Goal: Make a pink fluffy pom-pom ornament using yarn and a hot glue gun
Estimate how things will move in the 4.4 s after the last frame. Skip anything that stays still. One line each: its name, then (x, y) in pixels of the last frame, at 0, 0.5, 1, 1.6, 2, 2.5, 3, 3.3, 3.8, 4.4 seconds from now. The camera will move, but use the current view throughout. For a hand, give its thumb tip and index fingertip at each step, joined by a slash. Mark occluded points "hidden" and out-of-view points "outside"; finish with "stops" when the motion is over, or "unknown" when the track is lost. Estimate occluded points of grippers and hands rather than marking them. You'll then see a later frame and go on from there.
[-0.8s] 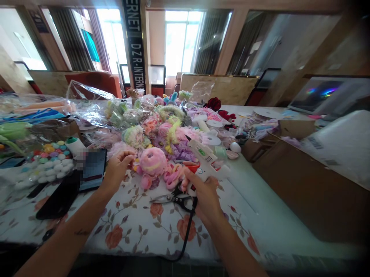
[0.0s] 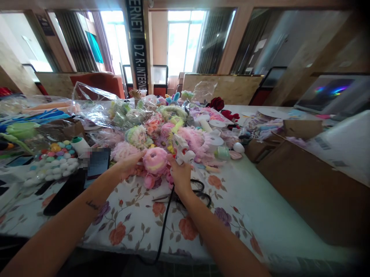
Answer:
pink fluffy yarn ring: (155, 160) (172, 158) (170, 162) (159, 160) (155, 157) (158, 158) (158, 158) (160, 159) stops
white hot glue gun: (183, 152) (209, 160) (208, 164) (210, 163) (208, 169) (205, 186) (191, 191) stops
left hand: (151, 149)/(151, 158) (165, 152)/(167, 154) (161, 150)/(166, 148) (161, 162)/(156, 147) (160, 163)/(154, 147) (157, 159)/(154, 145) (156, 155)/(154, 144) (158, 157)/(156, 146) (159, 157)/(157, 148) (159, 158)/(157, 149)
right hand: (168, 153)/(168, 158) (189, 158)/(189, 162) (187, 162)/(186, 164) (188, 162)/(191, 160) (187, 176)/(191, 186) (186, 196)/(181, 197) (176, 195)/(173, 202) (174, 194)/(174, 204) stops

